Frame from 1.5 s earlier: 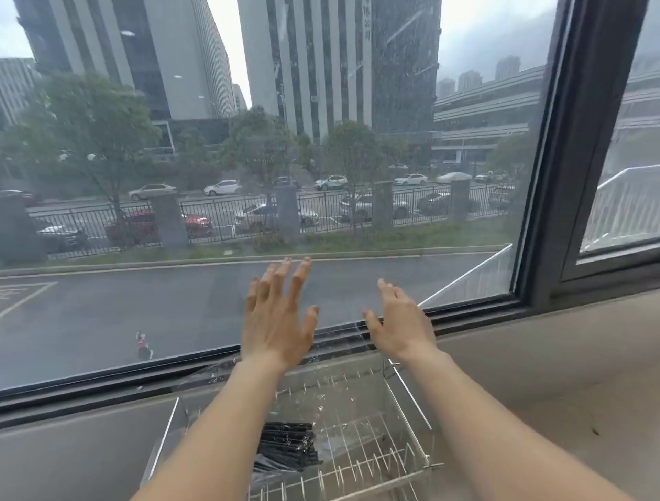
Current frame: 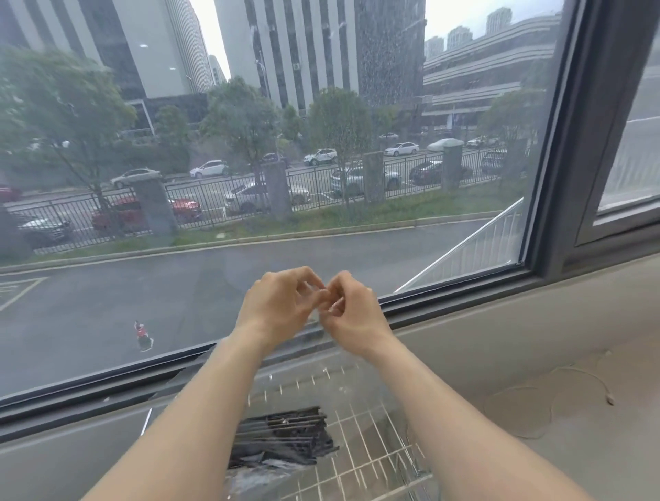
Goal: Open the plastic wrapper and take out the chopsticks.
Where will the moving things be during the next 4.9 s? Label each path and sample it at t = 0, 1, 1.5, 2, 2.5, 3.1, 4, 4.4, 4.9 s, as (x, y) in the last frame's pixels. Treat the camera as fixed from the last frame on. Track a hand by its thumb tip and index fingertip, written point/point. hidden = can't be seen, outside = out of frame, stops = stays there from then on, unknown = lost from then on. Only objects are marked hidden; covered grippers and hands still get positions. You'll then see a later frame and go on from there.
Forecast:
clear plastic wrapper: (304, 398) outside hidden hidden outside outside (212, 347) hidden (180, 201)
bundle of black chopsticks: (276, 439) outside hidden hidden hidden outside outside hidden (653, 335)
left hand: (327, 294)/(321, 292) (142, 121)/outside (286, 225)/(277, 202) (182, 156)/(208, 222) (180, 265)/(178, 274) outside (197, 235)/(184, 197) (95, 164)/(27, 110) outside
right hand: (326, 309)/(332, 303) (276, 226)/(304, 255) (331, 231)/(343, 225) (328, 242)/(318, 231) (359, 227)/(346, 201) (360, 189)/(344, 182) (376, 396)/(347, 469) (436, 462)/(323, 372) (475, 257)/(405, 231)

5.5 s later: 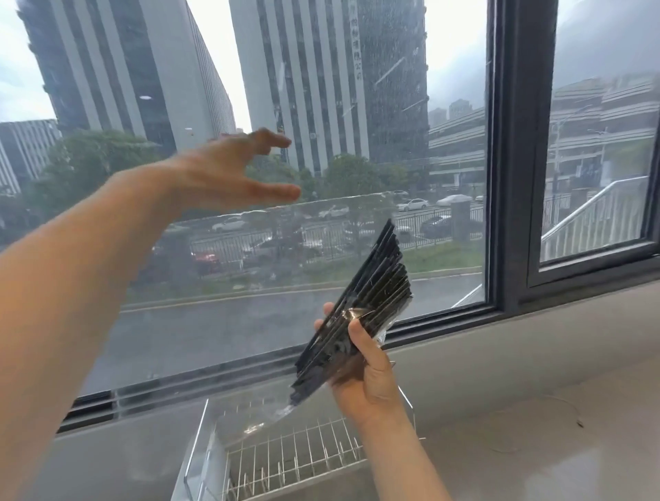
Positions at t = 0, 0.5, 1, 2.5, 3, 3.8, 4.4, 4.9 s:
clear plastic wrapper: (253, 310) (287, 313) (293, 332) (274, 366) (261, 383) (261, 455) (258, 446) (298, 410)
bundle of black chopsticks: (356, 315) (362, 323) (356, 352) (335, 375) (347, 388) (325, 451) outside outside
left hand: (303, 195)/(292, 146) (324, 205)/(327, 205) (333, 240)/(329, 242) (323, 259)/(333, 255) (290, 296)/(291, 286) (220, 472)/(212, 461) (218, 471)/(208, 455) (231, 461)/(224, 439)
right hand: (340, 326)/(330, 305) (363, 349)/(335, 335) (366, 342)/(329, 338) (331, 349)/(329, 334) (323, 372)/(330, 358) (285, 471)/(296, 471) (282, 463)/(303, 432) (334, 439)/(337, 424)

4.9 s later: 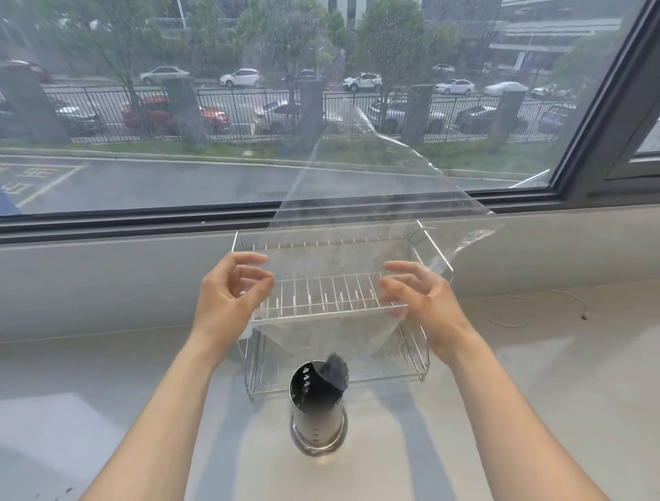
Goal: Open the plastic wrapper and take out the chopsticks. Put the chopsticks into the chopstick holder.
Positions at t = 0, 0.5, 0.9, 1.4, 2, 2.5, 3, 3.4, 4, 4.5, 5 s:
clear plastic wrapper: (361, 238) (555, 349) (542, 414) stops
single black chopstick: hidden hidden hidden hidden hidden hidden (331, 330) (318, 321) (330, 353) hidden hidden
left hand: (272, 281)/(266, 261) (319, 375)/(326, 347) (320, 377)/(328, 353) (297, 368)/(292, 369) (310, 363)/(320, 343) (304, 353)/(312, 341) (340, 334)/(340, 320) (310, 302)/(290, 279) (295, 366)/(302, 340) (313, 360)/(319, 350) (269, 306)/(271, 300)
right hand: (381, 279)/(383, 267) (532, 385)/(526, 387) (498, 422)/(468, 446) (337, 364)/(333, 359) (339, 365)/(334, 353) (347, 351)/(345, 345) (335, 306)/(349, 300) (336, 336)/(337, 331) (337, 324)/(336, 319) (337, 363)/(331, 360) (351, 331)/(347, 333)

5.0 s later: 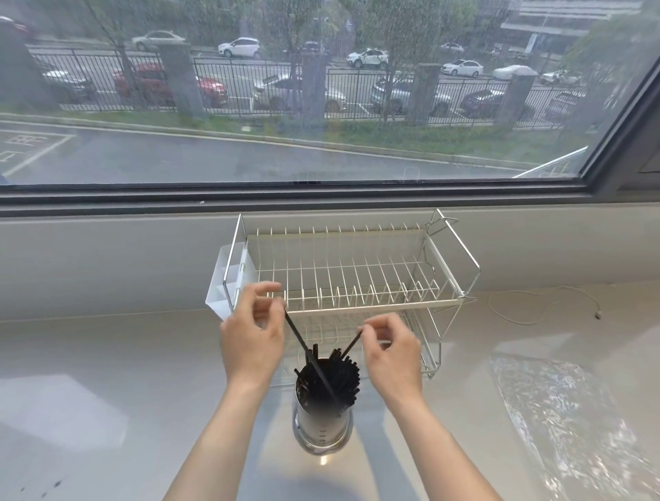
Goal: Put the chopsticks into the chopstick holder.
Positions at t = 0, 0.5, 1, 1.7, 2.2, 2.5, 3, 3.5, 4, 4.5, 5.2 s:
single black chopstick: (310, 356) (309, 275) (375, 312) hidden hidden hidden hidden hidden hidden hidden hidden
single black chopstick: (345, 353) (388, 274) (339, 285) hidden hidden hidden hidden hidden hidden hidden hidden
left hand: (277, 300)/(279, 294) (279, 330)/(267, 332) (334, 356)/(338, 345) (319, 331)/(328, 322) (324, 366)/(320, 334) (340, 363)/(343, 340) (346, 370)/(338, 343) (316, 354)/(321, 350) (326, 353)/(337, 348) (329, 354)/(338, 338) (310, 343)/(316, 341)
right hand: (366, 330)/(362, 332) (397, 334)/(409, 320) (350, 350)/(329, 317) (319, 375)/(318, 348) (349, 369)/(342, 364) (351, 361)/(346, 361) (357, 353)/(351, 349) (352, 355)/(345, 351) (352, 361)/(345, 358) (393, 301)/(389, 295) (336, 379)/(341, 360)

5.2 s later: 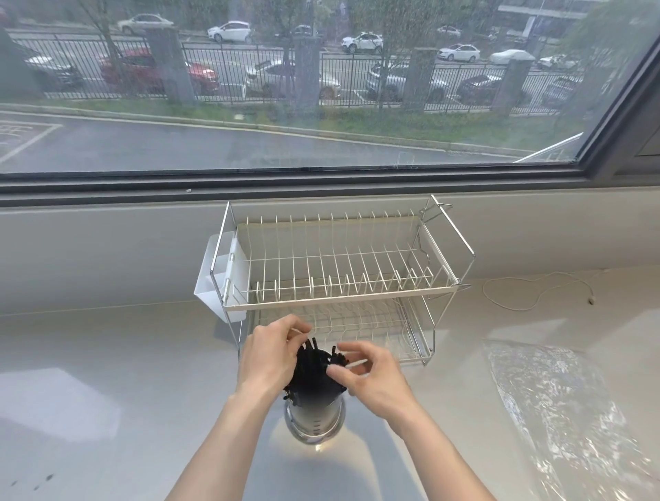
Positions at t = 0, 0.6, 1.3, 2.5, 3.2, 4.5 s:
left hand: (302, 333)/(308, 331) (325, 405)/(316, 344) (315, 360)/(316, 340) (302, 368)/(304, 360) (314, 359)/(311, 361) (287, 314)/(279, 321)
right hand: (328, 368)/(334, 349) (325, 366)/(328, 340) (335, 361)/(334, 356) (352, 368)/(342, 356) (349, 365)/(340, 355) (407, 344)/(413, 319)

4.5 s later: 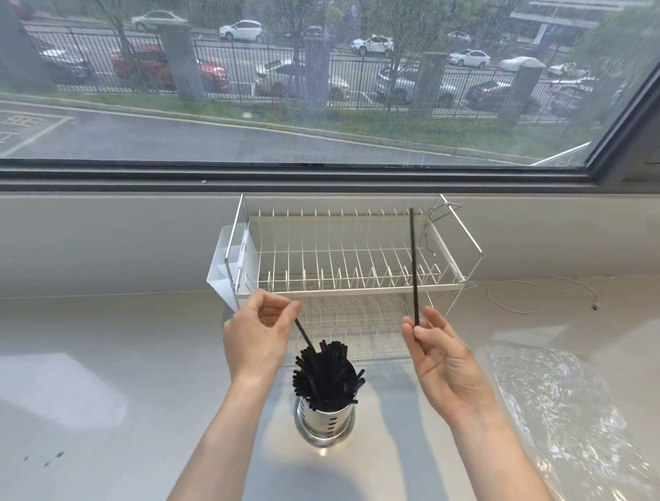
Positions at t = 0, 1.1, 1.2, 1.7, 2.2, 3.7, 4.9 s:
single black chopstick: (415, 269) (354, 279) (333, 299) hidden hidden hidden hidden
single black chopstick: (308, 342) (341, 309) (329, 328) hidden hidden hidden hidden
left hand: (297, 303)/(290, 309) (316, 313)/(305, 275) (329, 302)/(313, 251) (323, 341)/(330, 313) (340, 397)/(318, 339) (306, 355)/(318, 338) (323, 344)/(333, 332)
right hand: (415, 336)/(421, 313) (336, 326)/(324, 326) (330, 345)/(316, 346) (342, 355)/(336, 326) (337, 347)/(328, 331) (356, 361)/(347, 349) (362, 358)/(357, 352)

